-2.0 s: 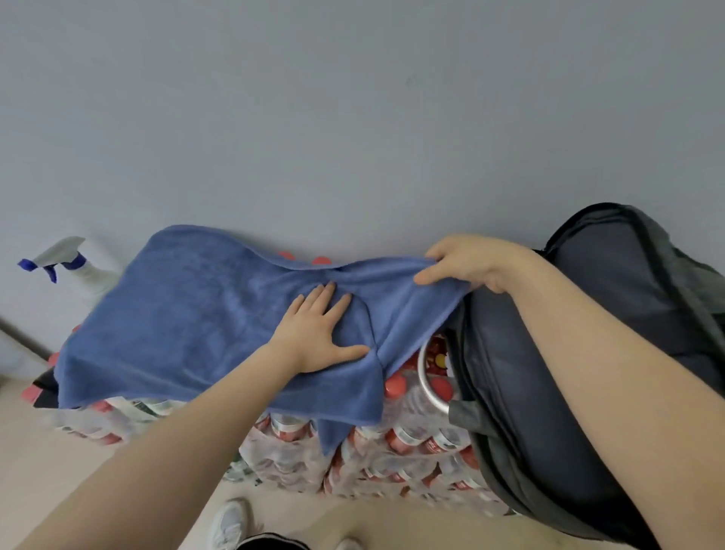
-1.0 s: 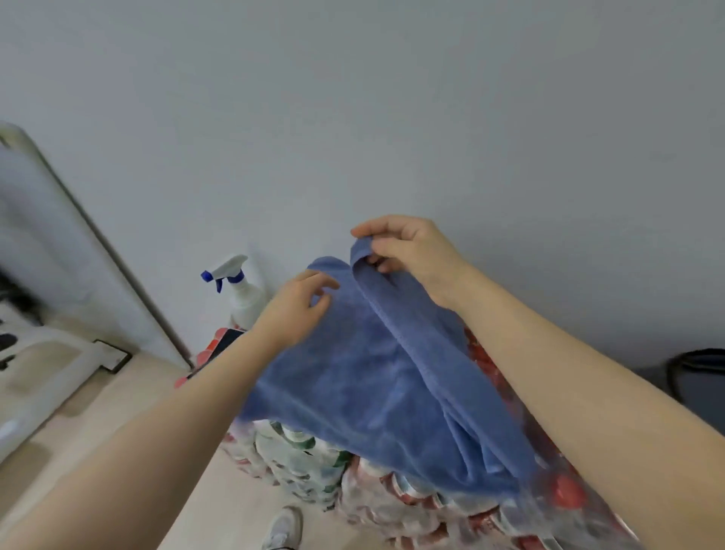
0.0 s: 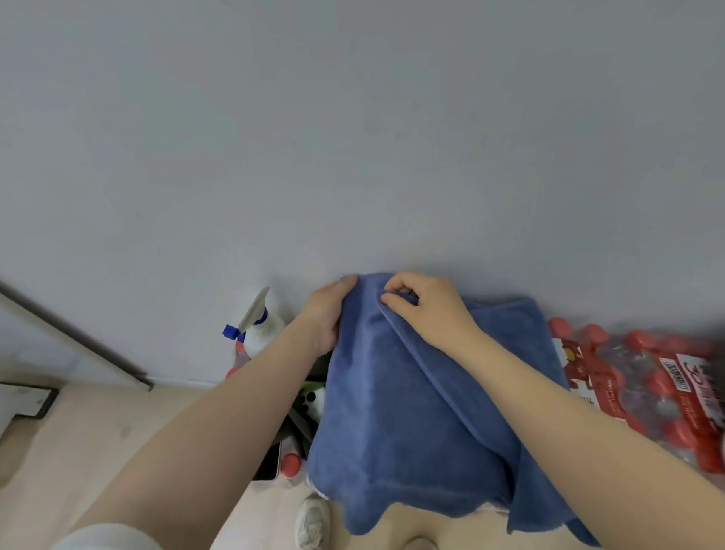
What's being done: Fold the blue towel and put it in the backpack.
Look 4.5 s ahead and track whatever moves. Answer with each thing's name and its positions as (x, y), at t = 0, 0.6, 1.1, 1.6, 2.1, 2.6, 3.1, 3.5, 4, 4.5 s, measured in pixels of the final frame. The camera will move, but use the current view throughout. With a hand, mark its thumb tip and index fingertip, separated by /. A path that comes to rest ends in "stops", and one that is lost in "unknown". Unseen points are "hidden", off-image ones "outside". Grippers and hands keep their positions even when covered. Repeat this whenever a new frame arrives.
blue towel: (425, 408) (437, 426) (481, 453) outside outside (533, 470) (496, 411) (510, 417) (541, 464) (526, 447)
left hand: (359, 278)/(370, 285) (382, 277)/(406, 285) (440, 306)/(460, 326) outside outside (420, 335)/(439, 347) (398, 270)/(411, 280) (513, 392)/(486, 341) (395, 483)/(386, 450) (409, 505)/(394, 492)
right hand: (382, 293)/(381, 299) (392, 277)/(406, 287) (477, 329)/(491, 345) outside outside (682, 388)/(672, 379) (592, 312)/(586, 316) (532, 400)/(530, 347) (681, 526)/(675, 496) (635, 529)/(617, 504)

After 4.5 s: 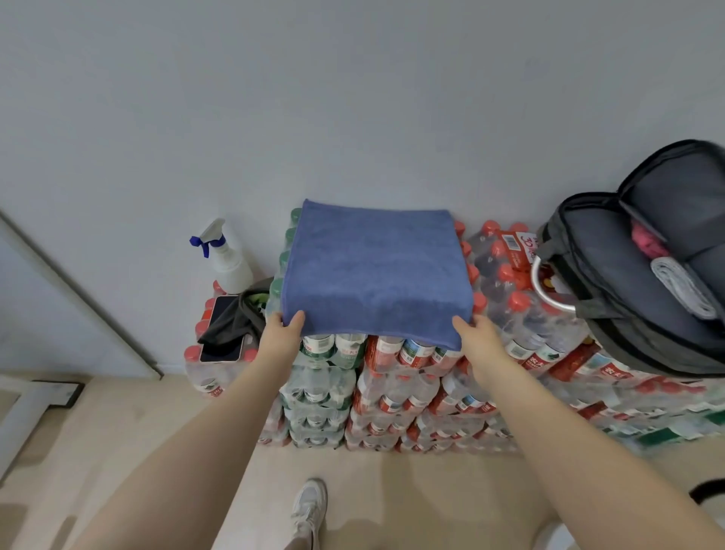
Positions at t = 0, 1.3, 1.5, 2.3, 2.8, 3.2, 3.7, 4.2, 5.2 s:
blue towel: (377, 272) (394, 269) (392, 263) (386, 255) (378, 250) (385, 254) (376, 247) (409, 246) (415, 255)
left hand: (301, 311)/(298, 316) (303, 279)/(308, 278) (311, 247)/(305, 261) (317, 200)/(316, 209) (356, 220)/(359, 217) (358, 229)/(342, 210) (422, 266)/(421, 235) (460, 275)/(456, 236) (411, 229)/(422, 229)
right hand: (455, 316)/(455, 314) (492, 290)/(491, 296) (483, 251)/(480, 263) (460, 216)/(457, 224) (392, 221)/(397, 211) (423, 239)/(432, 219) (453, 247)/(467, 251) (487, 230)/(490, 232) (433, 229)/(436, 216)

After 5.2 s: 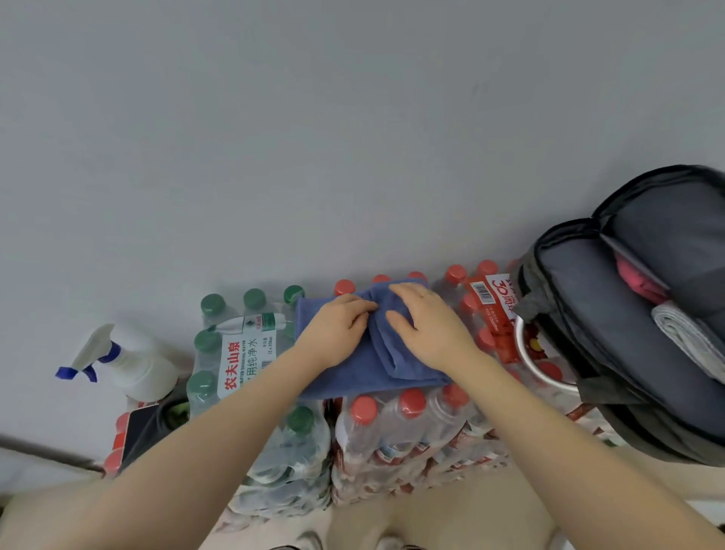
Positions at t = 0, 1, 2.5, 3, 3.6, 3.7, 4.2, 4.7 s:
blue towel: (372, 342) (350, 330) (406, 339) (408, 347) (469, 319) (494, 328) (610, 317) (618, 305)
gray backpack: (640, 312) (640, 312) (640, 312) (640, 312) (640, 312) (640, 312) outside (715, 337)
left hand: (361, 309)/(376, 300) (322, 288)/(325, 294) (405, 398)/(420, 298) (394, 369)/(423, 331) (479, 274)/(494, 259) (506, 279)/(525, 271) (605, 288)/(621, 238) (625, 269)/(600, 228)
right hand: (389, 308)/(390, 283) (367, 326)/(380, 287) (425, 344)/(417, 319) (426, 335)/(421, 319) (509, 297)/(548, 235) (528, 305)/(554, 235) (671, 314)/(713, 262) (661, 295)/(691, 251)

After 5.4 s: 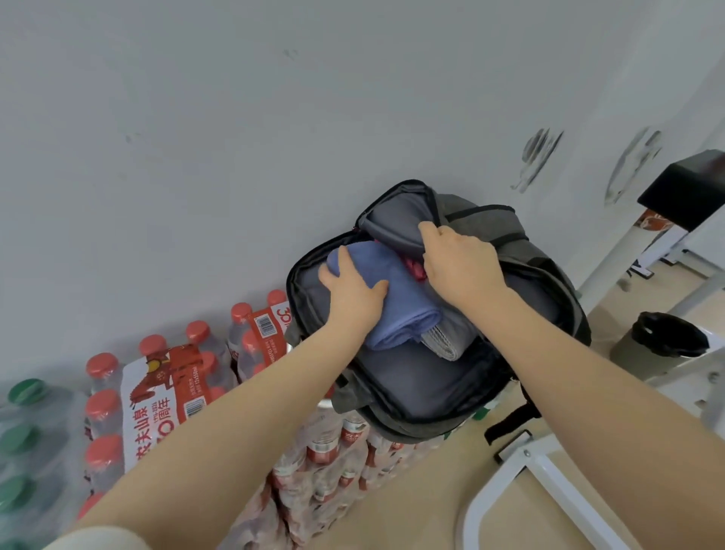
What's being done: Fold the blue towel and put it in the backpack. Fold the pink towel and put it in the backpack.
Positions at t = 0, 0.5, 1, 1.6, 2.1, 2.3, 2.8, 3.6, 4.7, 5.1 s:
blue towel: (391, 295) (383, 289) (390, 278) (372, 253) stops
left hand: (385, 280)/(345, 245) (392, 331)/(396, 280) (398, 292)/(399, 254) (292, 313)/(289, 282) outside unknown
right hand: (433, 244)/(431, 224) (432, 287)/(428, 253) (426, 281)/(425, 246) (332, 325)/(337, 289) outside unknown

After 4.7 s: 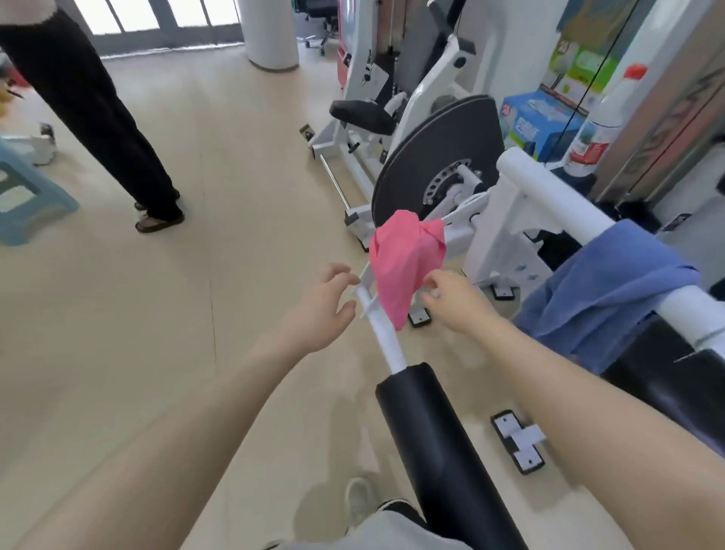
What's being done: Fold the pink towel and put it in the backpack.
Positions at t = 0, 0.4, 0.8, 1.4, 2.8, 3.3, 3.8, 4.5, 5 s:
pink towel: (404, 259) (402, 256) (403, 266) (420, 226) outside hidden hidden hidden hidden
left hand: (351, 297)/(357, 274) (363, 230)/(375, 219) (369, 183)/(382, 181) (429, 151)/(449, 148) unknown
right hand: (423, 293)/(425, 289) (423, 224)/(424, 229) (426, 221)/(425, 233) (433, 172)/(433, 172) unknown

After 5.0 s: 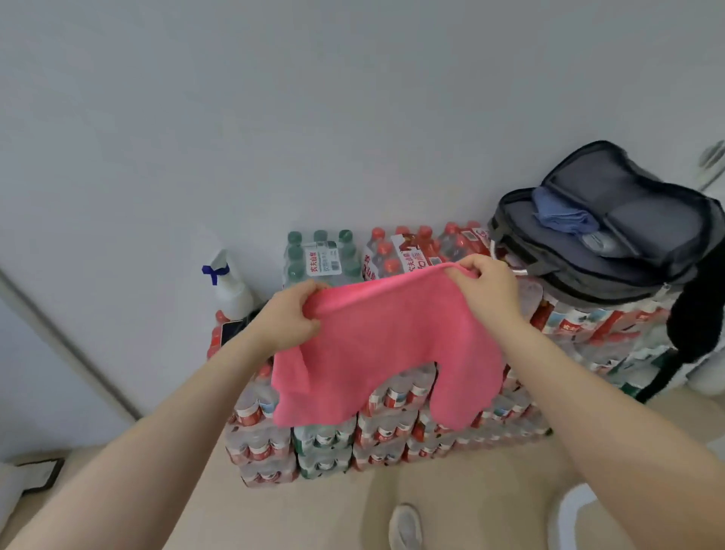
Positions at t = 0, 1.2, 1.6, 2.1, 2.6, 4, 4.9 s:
pink towel: (385, 338) (364, 272) (378, 272) (373, 261) (341, 285) (318, 269) (390, 299)
left hand: (315, 323)/(335, 296) (410, 240)/(404, 233) (414, 247)/(398, 233) (392, 231)/(386, 225) (263, 257)/(265, 254) (286, 227)/(295, 222) (331, 249)/(343, 246)
right hand: (448, 264)/(448, 272) (403, 232)/(404, 237) (452, 226)/(453, 224) (419, 204)/(421, 198) (299, 222)/(292, 218) (285, 223)/(297, 216) (464, 277)/(471, 279)

